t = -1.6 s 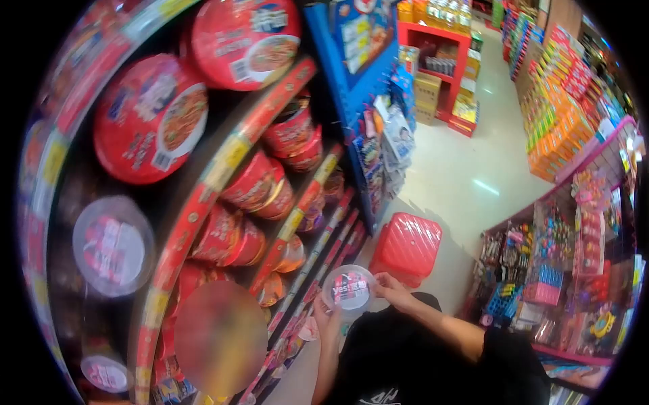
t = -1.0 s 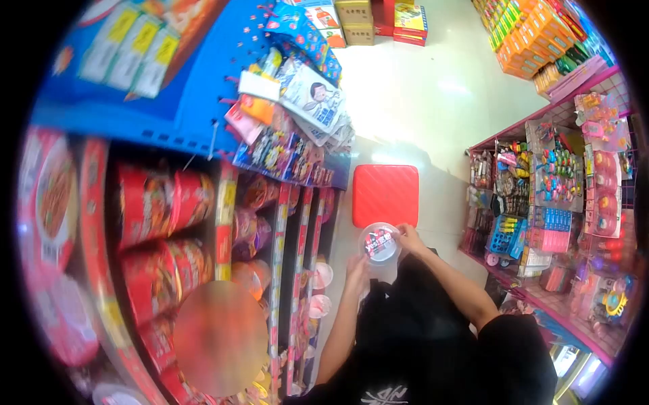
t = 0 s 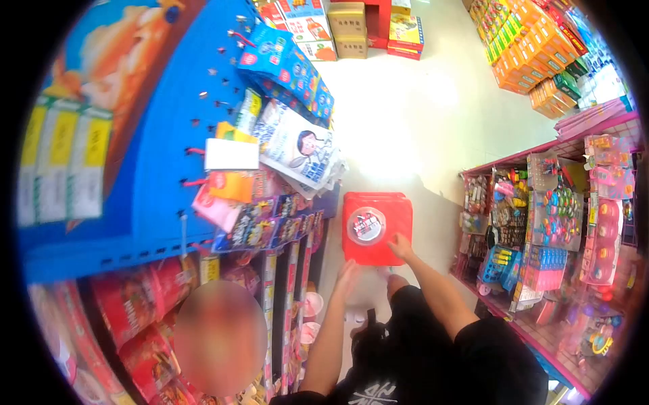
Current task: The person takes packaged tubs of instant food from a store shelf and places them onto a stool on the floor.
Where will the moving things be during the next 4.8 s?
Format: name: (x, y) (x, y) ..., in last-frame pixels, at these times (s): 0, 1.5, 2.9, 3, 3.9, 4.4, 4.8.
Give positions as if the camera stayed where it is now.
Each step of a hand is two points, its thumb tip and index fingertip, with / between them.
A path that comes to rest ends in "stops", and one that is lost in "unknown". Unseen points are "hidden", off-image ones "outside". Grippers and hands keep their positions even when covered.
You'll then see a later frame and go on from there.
clear plastic noodle tub with pink yes! label: hidden hidden (326, 322) (341, 310) (365, 223) stops

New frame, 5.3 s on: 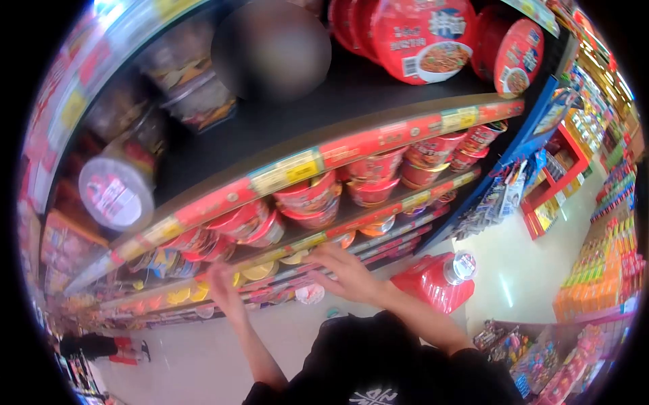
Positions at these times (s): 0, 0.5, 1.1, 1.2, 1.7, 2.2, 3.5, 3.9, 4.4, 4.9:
clear plastic noodle tub with pink yes! label: (115, 193) (115, 193) (121, 200) (159, 219) (378, 294) (435, 304) (467, 293) stops
left hand: (224, 272)/(220, 264) (100, 231)/(90, 220) (86, 249)/(84, 224) (118, 262)/(116, 237) (348, 291)/(349, 282) (420, 300)/(416, 293) (453, 281)/(451, 280) (438, 291)/(434, 289) (394, 287)/(390, 283) (358, 259)/(365, 236)
right hand: (315, 276)/(308, 259) (152, 208)/(142, 185) (129, 178)/(139, 158) (178, 216)/(185, 179) (402, 304)/(407, 294) (441, 310)/(445, 307) (472, 297)/(472, 302) (462, 306)/(462, 311) (421, 301)/(423, 302) (385, 259)/(383, 243)

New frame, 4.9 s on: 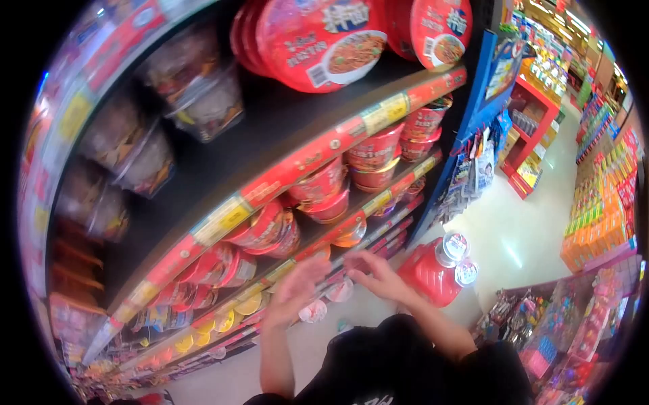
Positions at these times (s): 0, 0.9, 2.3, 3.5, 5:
clear plastic noodle tub with pink yes! label: (180, 63) (182, 72) (445, 289) (474, 270) (474, 270)
left hand: (314, 285)/(321, 258) (140, 73)/(152, 71) (431, 284)/(431, 285) (468, 266)/(461, 271) (94, 241)/(106, 201)
right hand: (351, 273)/(347, 257) (179, 34)/(191, 34) (456, 306)/(466, 293) (482, 281)/(489, 285) (183, 196)/(180, 152)

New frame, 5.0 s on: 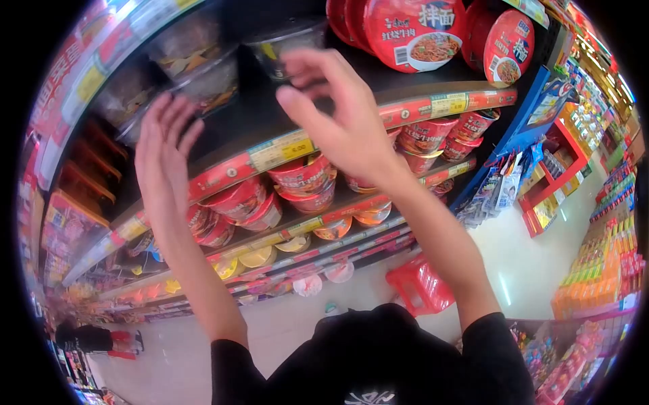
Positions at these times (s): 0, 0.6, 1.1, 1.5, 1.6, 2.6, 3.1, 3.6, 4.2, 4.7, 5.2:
clear plastic noodle tub with pink yes! label: (188, 46) (196, 45) (290, 67) (446, 226) (440, 249) (437, 283) stops
clear plastic noodle tub with pink yes! label: (284, 51) (284, 51) (284, 51) (284, 51) (284, 51) (284, 51) (284, 51) (284, 51) (284, 51) (281, 48) (279, 33)
left hand: (149, 121)/(171, 93) (146, 51)/(154, 49) (174, 141)/(192, 83) (424, 257)/(401, 217) (419, 264)/(405, 240) (437, 276)/(423, 273) (431, 277)/(419, 268) (398, 269)/(391, 264) (319, 236)/(332, 206) (272, 60)/(247, 56) (254, 47)/(250, 52)
right hand: (286, 98)/(292, 62) (226, 4)/(225, 11) (362, 68)/(366, 37) (468, 256)/(478, 225) (455, 272)/(466, 253) (446, 293)/(448, 289) (445, 290)/(449, 293) (430, 296)/(437, 294) (384, 198)/(389, 183) (297, 18)/(322, 28) (292, 53)/(334, 22)

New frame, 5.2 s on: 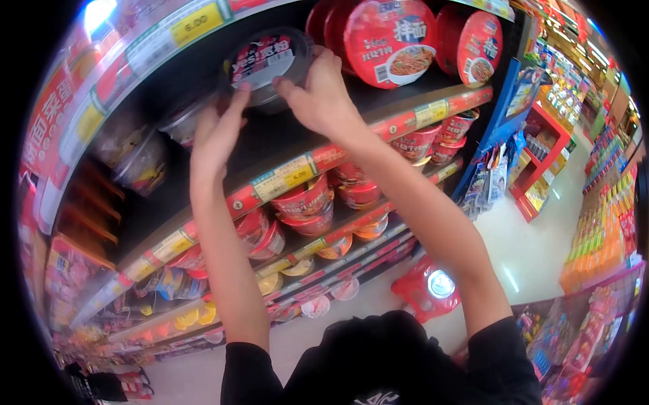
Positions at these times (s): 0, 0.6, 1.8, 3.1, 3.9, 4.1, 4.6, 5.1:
clear plastic noodle tub with pink yes! label: (266, 65) (414, 150) (457, 306) (460, 303) stops
left hand: (247, 81)/(240, 86) (404, 185)/(360, 133) (460, 305)/(444, 304) (452, 296)/(450, 302) (439, 282)/(433, 289) (438, 282)/(432, 288) (436, 284)/(429, 293) (417, 290)/(408, 289)
right hand: (282, 84)/(317, 49) (444, 216)/(492, 157) (465, 311)/(468, 309) (474, 293)/(476, 291) (468, 299)/(470, 301) (466, 299)/(466, 302) (464, 302)/(462, 309) (453, 315)/(448, 318)

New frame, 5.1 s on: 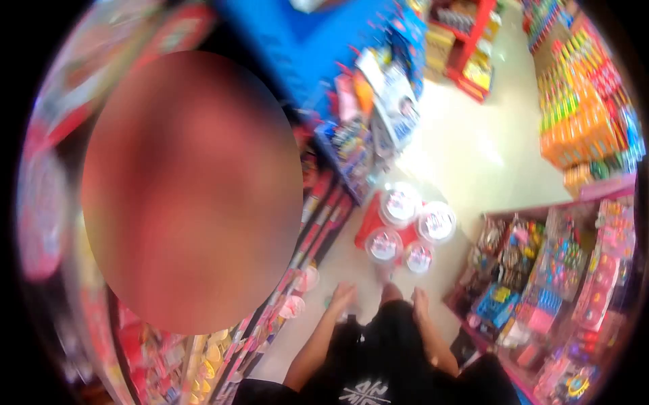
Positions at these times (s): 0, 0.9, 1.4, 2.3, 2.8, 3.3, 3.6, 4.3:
clear plastic noodle tub with pink yes! label: hidden hidden hidden (276, 360) (377, 269) (387, 244) stops

